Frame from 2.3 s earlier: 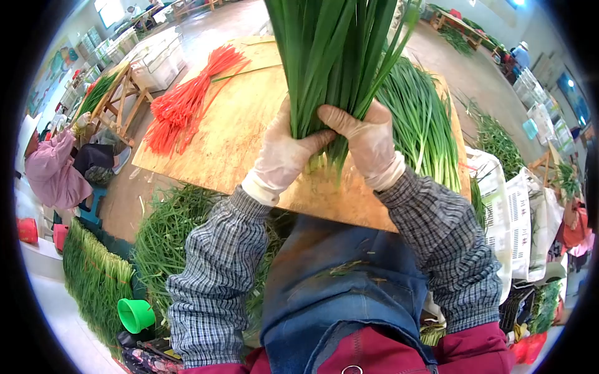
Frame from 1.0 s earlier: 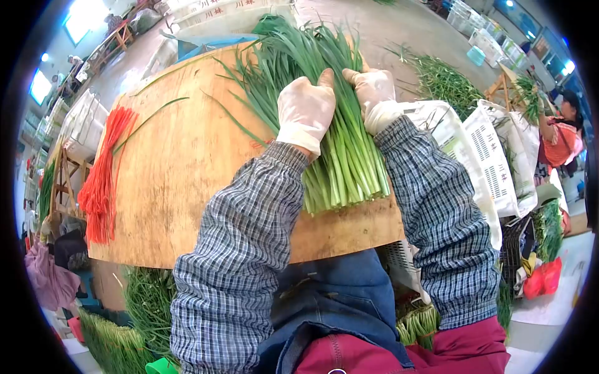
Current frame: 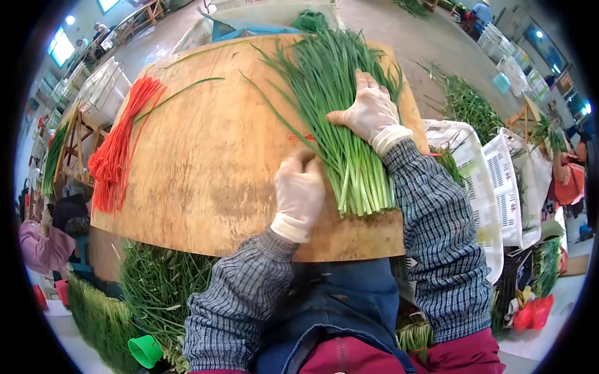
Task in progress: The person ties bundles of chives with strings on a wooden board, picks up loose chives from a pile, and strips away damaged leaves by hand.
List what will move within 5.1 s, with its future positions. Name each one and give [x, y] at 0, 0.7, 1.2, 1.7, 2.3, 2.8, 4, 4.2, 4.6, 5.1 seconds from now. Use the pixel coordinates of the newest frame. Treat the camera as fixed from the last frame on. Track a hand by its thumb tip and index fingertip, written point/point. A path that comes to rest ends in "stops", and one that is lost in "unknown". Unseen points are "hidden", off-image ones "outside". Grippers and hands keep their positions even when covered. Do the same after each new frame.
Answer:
bundle of trimmed chives: [344, 122] [351, 118] [349, 117] [351, 115] [346, 124] [346, 124] [346, 124] [332, 125] [335, 117] [343, 130]
red tying string: [301, 137] [316, 133] [326, 129] [453, 147] [426, 157] [435, 152] [427, 116] [382, 112] [335, 121] [287, 123]
left hand: [310, 166]/[312, 153] [297, 128]/[289, 130] [315, 133]/[317, 133] [342, 130]/[342, 133] [323, 135]/[322, 141] [326, 136]/[327, 140] [322, 120]/[322, 126] [319, 111]/[318, 117] [313, 125]/[299, 125] [296, 134]/[296, 136]
right hand: [333, 116]/[363, 72] [333, 125]/[359, 71] [331, 123]/[359, 72] [328, 101]/[363, 68] [390, 70]/[397, 75] [423, 161]/[426, 149] [411, 121]/[409, 122] [371, 124]/[377, 123] [332, 132]/[338, 133] [299, 129]/[301, 126]

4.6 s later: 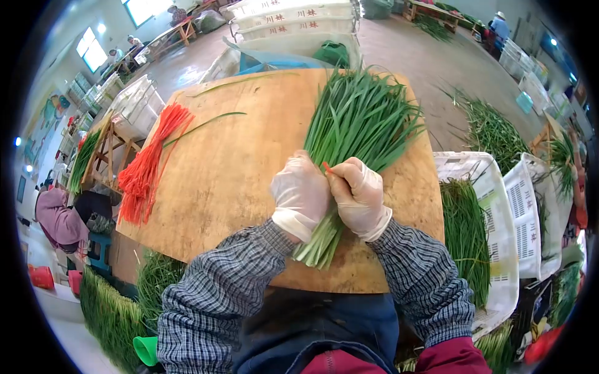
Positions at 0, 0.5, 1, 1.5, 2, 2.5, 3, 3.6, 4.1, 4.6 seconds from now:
bundle of trimmed chives: [348, 154] [356, 166] [357, 169] [360, 167] [362, 164] [359, 167] [351, 171] [346, 173] [331, 163] [365, 105]
red tying string: [327, 168] [297, 169] [291, 176] [294, 179] [292, 179] [293, 180] [293, 166] [322, 188] [305, 172] [308, 190]
left hand: [317, 166]/[305, 166] [302, 173]/[303, 175] [284, 172]/[287, 175] [288, 172]/[291, 174] [287, 176]/[292, 172] [287, 177]/[288, 178] [284, 173]/[286, 172] [291, 164]/[294, 170] [271, 163]/[270, 168] [275, 161]/[274, 155]
right hand: [330, 175]/[334, 176] [302, 170]/[306, 167] [295, 176]/[302, 175] [299, 177]/[301, 177] [295, 175]/[301, 176] [293, 178]/[300, 176] [290, 181]/[302, 157] [387, 161]/[389, 173] [316, 110]/[317, 119] [379, 27]/[359, 30]

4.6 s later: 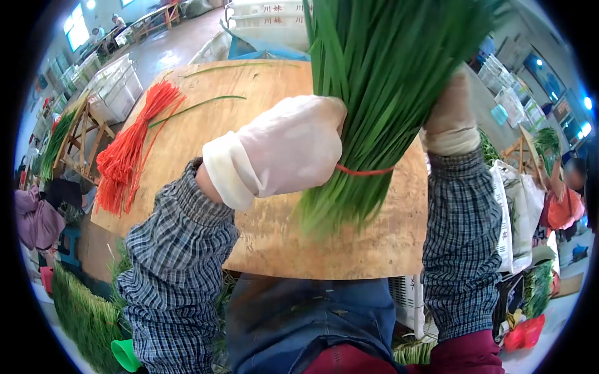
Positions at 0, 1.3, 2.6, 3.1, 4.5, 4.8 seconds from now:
bundle of trimmed chives: [379, 103] [271, 175] [303, 183] [308, 182] [252, 173] [265, 154]
red tying string: [363, 172] [342, 208] [357, 199] [356, 195] hidden [370, 177]
left hand: [333, 142]/[327, 136] [326, 209]/[328, 210] [342, 214]/[343, 219] [338, 200]/[343, 207] [338, 200]/[349, 208] [372, 201]/[373, 214]
right hand: [435, 46]/[418, 44] [257, 144]/[266, 122] [337, 198]/[360, 152] [341, 195]/[360, 151] [338, 199]/[352, 159] [363, 187]/[379, 147]

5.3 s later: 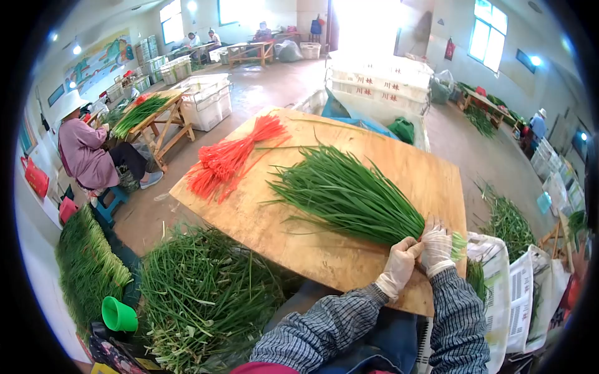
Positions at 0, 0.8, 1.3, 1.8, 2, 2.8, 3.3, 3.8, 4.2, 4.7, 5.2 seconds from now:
bundle of trimmed chives: [367, 204] [377, 212] [418, 231] [424, 223] [451, 201] [486, 364] hidden hidden hidden hidden hidden
red tying string: [421, 234] hidden hidden hidden [468, 228] [501, 356] hidden hidden hidden hidden hidden
left hand: [421, 243]/[421, 253] [431, 208]/[429, 210] [413, 267]/[437, 223] [423, 237]/[453, 205] [472, 232]/[482, 202] [465, 359]/[469, 346] [457, 363]/[458, 359] [433, 358]/[438, 352] [372, 306]/[377, 300] [224, 196]/[219, 195] [237, 200]/[231, 195]
right hand: [419, 244]/[432, 215] [404, 257]/[423, 225] [454, 313]/[465, 301] [443, 305]/[446, 287] [460, 280]/[463, 251] [485, 367]/[487, 356] unknown

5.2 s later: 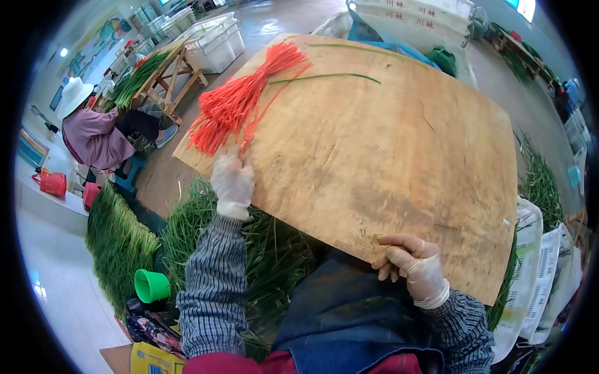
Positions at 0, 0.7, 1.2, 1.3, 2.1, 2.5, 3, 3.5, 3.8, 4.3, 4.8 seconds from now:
red tying string: [251, 129] [442, 207] [484, 211] [481, 204] [475, 192] stops
handful of untrimmed chives: hidden hidden hidden hidden hidden hidden [464, 304] [460, 303] [463, 302] [494, 299] [479, 298]
left hand: [248, 155]/[240, 149] [406, 254]/[413, 249] [447, 195]/[450, 191] [438, 182]/[441, 177] [457, 331]/[465, 332] [459, 324]/[468, 324] stops
right hand: [390, 249]/[380, 241] [460, 211]/[447, 209] [505, 223]/[498, 220] [508, 223]/[501, 220] [485, 333]/[483, 336] [473, 331]/[478, 336] [445, 338]/[464, 336] [446, 342]/[453, 339] [454, 341]/[456, 340] [493, 336]/[495, 337] [466, 340]/[469, 339]

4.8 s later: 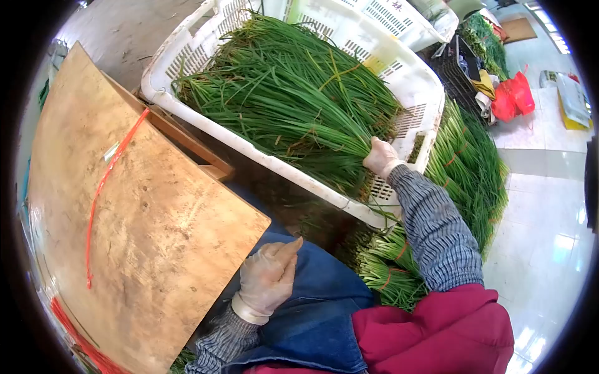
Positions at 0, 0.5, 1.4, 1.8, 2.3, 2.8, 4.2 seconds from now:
handful of untrimmed chives: [314, 117] [370, 66] outside outside outside outside [157, 364]
left hand: [294, 258]/[300, 241] [302, 270]/[306, 256] outside outside outside outside outside
right hand: [369, 157]/[372, 148] [429, 182]/[416, 153] outside outside outside outside outside

